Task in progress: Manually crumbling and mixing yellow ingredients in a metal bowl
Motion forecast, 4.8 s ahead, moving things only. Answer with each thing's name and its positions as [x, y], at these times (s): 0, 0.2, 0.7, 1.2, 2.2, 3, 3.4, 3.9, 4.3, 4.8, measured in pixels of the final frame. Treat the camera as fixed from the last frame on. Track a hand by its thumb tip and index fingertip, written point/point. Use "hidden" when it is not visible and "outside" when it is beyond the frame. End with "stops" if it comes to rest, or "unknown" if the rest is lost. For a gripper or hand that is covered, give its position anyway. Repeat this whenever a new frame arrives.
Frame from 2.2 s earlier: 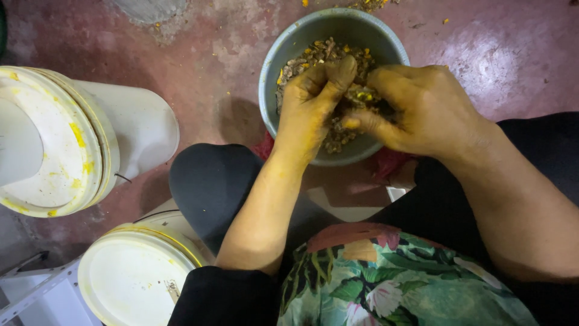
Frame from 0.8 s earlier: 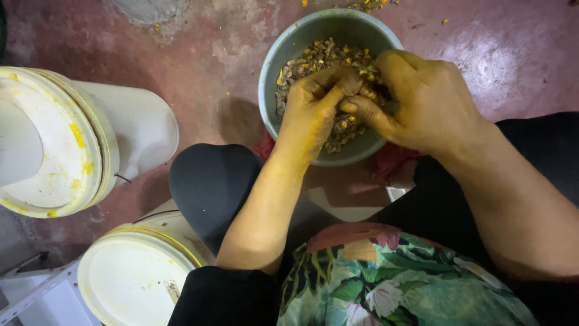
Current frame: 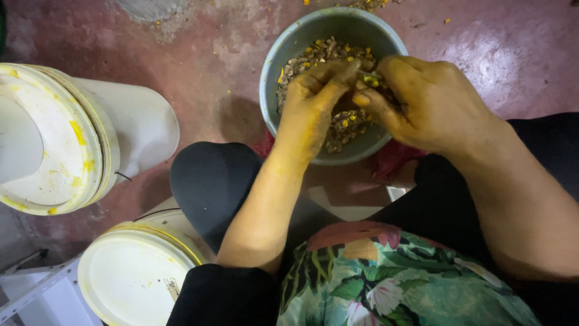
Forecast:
small knife with yellow-stained handle: [374, 79] [373, 81] [376, 77] [373, 78] [369, 85] [385, 63] [372, 75] [370, 78] [362, 94] [375, 83]
small turmeric root piece: [362, 85] [360, 84] [364, 87] [362, 87] [357, 97] [364, 78] [362, 92] [359, 91] [353, 80] [359, 84]
left hand: [356, 70]/[365, 77] [352, 69]/[366, 71] [354, 68]/[362, 77] [353, 67]/[363, 76] [353, 68]/[350, 86] [349, 67]/[362, 74] [351, 79]/[354, 79] [347, 65]/[347, 70] [342, 63]/[344, 56] [343, 63]/[345, 62]
right hand: [363, 100]/[389, 89] [361, 99]/[391, 88] [357, 102]/[397, 86] [354, 103]/[398, 89] [356, 115]/[386, 88] [362, 90]/[369, 86] [355, 113]/[389, 85] [355, 114]/[384, 76] [350, 107]/[385, 91] [350, 106]/[389, 84]

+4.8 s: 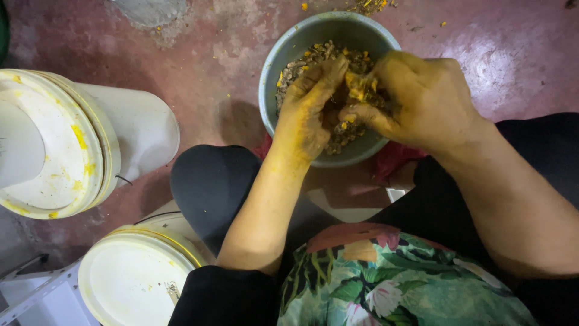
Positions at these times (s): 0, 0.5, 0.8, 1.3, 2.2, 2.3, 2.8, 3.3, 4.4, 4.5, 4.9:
small knife with yellow-stained handle: [372, 85] [369, 88] [371, 86] [372, 78] [369, 79] [365, 89] [358, 95] [365, 90] [366, 86] [360, 90] [356, 94]
small turmeric root piece: [356, 86] [355, 80] [356, 82] [356, 85] [358, 94] [355, 92] [352, 89] [353, 96] [354, 98] [352, 101] [350, 109]
left hand: [340, 65]/[341, 64] [340, 62]/[337, 82] [342, 64]/[339, 80] [343, 68]/[344, 64] [347, 75]/[350, 78] [347, 75]/[349, 76] [347, 69]/[345, 83] [348, 70]/[343, 88] [347, 70]/[332, 92] [349, 72]/[334, 93] [349, 78]/[330, 98]
right hand: [348, 108]/[385, 86] [351, 102]/[389, 89] [350, 100]/[390, 87] [352, 102]/[387, 82] [350, 115]/[382, 86] [349, 111]/[383, 90] [349, 109]/[379, 94] [345, 116]/[378, 92] [351, 113]/[387, 89] [350, 116]/[381, 89] [341, 131]/[372, 92]

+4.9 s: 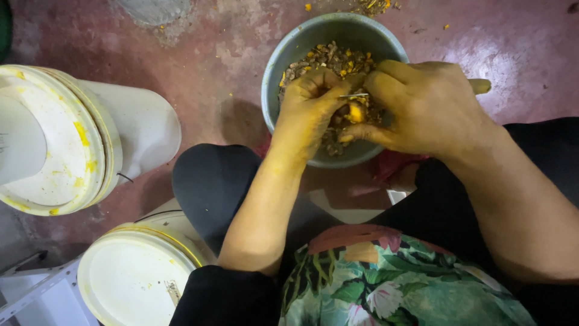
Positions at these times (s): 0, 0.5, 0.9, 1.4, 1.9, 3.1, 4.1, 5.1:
small knife with yellow-stained handle: [360, 95] [362, 106] [360, 105] [359, 101] [376, 82] [414, 92] [430, 82] [398, 72]
small turmeric root piece: [355, 110] [351, 97] [350, 98] [354, 92] [364, 86] hidden hidden hidden
left hand: [354, 78]/[335, 98] [352, 69]/[333, 92] [353, 69]/[330, 91] [351, 66]/[333, 90] [350, 70]/[352, 66] outside [346, 115]/[336, 138] [382, 85]/[384, 102]
right hand: [345, 131]/[376, 93] [357, 117]/[372, 97] [355, 112]/[375, 93] [354, 116]/[386, 97] [358, 106]/[388, 87] [393, 119]/[423, 109] [434, 92]/[441, 84] [375, 101]/[395, 82]

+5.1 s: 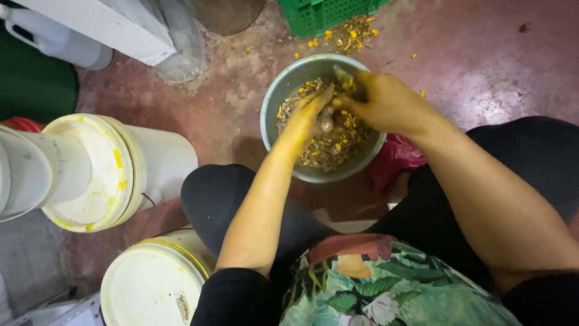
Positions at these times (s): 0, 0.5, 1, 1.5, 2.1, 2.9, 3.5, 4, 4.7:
small knife with yellow-stained handle: [346, 81] [347, 74] [334, 75] [325, 80] [319, 98] [328, 87] [333, 84] [319, 96] [319, 98]
knobby brown turmeric root chunk: [326, 121] [324, 115] [293, 89] [313, 93] [308, 98] [309, 89] [302, 86] [309, 94] [309, 90]
left hand: [335, 91]/[344, 106] [336, 112]/[328, 117] [289, 66]/[301, 66] [304, 55]/[329, 60] [290, 64]/[315, 78] [298, 71]/[305, 59] [294, 75]/[297, 76] [299, 67]/[312, 75] [305, 59]/[317, 68]
right hand: [331, 103]/[349, 90] [334, 98]/[349, 84] [336, 84]/[339, 80] [314, 105]/[340, 74] [315, 116]/[328, 107] [327, 108]/[330, 98] [331, 98]/[338, 86] [319, 110]/[335, 105] [318, 108]/[333, 104]

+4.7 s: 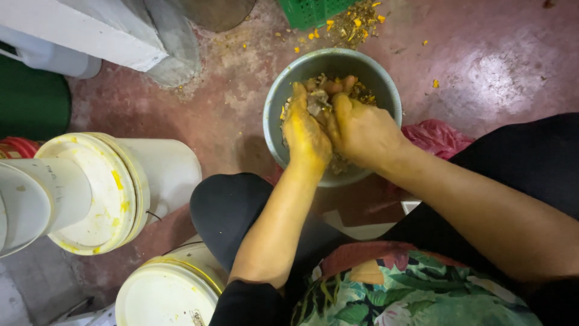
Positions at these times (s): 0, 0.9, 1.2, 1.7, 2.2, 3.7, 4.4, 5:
small knife with yellow-stained handle: [327, 107] [326, 107] [318, 116] [326, 112] [328, 108] [326, 113] [331, 107] [321, 120]
left hand: [312, 69]/[325, 76] [298, 77]/[313, 81] [296, 78]/[319, 85] [282, 88]/[313, 87] [282, 85]/[316, 77] [269, 73]/[319, 83] [265, 74]/[300, 61] [268, 80]/[321, 69]
right hand: [328, 119]/[343, 112] [330, 120]/[345, 114] [319, 130]/[331, 138] [325, 125]/[339, 129] [325, 123]/[343, 121] [319, 126]/[342, 128] [324, 118]/[335, 113] [322, 130]/[342, 130]

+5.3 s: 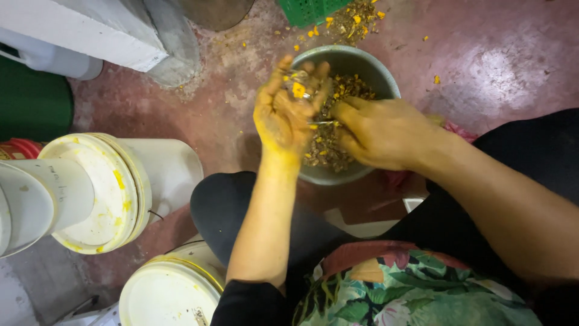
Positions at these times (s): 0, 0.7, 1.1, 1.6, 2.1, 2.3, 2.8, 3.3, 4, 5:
small knife with yellow-stained handle: [327, 123] [347, 97] [353, 83] [332, 103] [322, 119] [326, 109] [323, 121] [325, 115] [320, 118] [325, 109]
knobby brown turmeric root chunk: [300, 88] [321, 101] [325, 98] [322, 100] [323, 107] [318, 101] [319, 112] [318, 109] [318, 109] [317, 103]
left hand: [277, 75]/[289, 61] [314, 82]/[317, 81] [313, 72]/[335, 82] [315, 62]/[340, 70] [265, 78]/[322, 77] [263, 78]/[322, 73] [274, 81]/[331, 84] [266, 75]/[320, 78] [271, 79]/[316, 81] [313, 69]/[328, 73]
right hand: [340, 135]/[344, 120] [329, 121]/[345, 82] [338, 101]/[350, 80] [335, 113]/[343, 117] [326, 129]/[340, 134] [332, 121]/[342, 118] [322, 133]/[337, 132] [326, 129]/[341, 127] [324, 134]/[336, 128] [321, 121]/[344, 107]

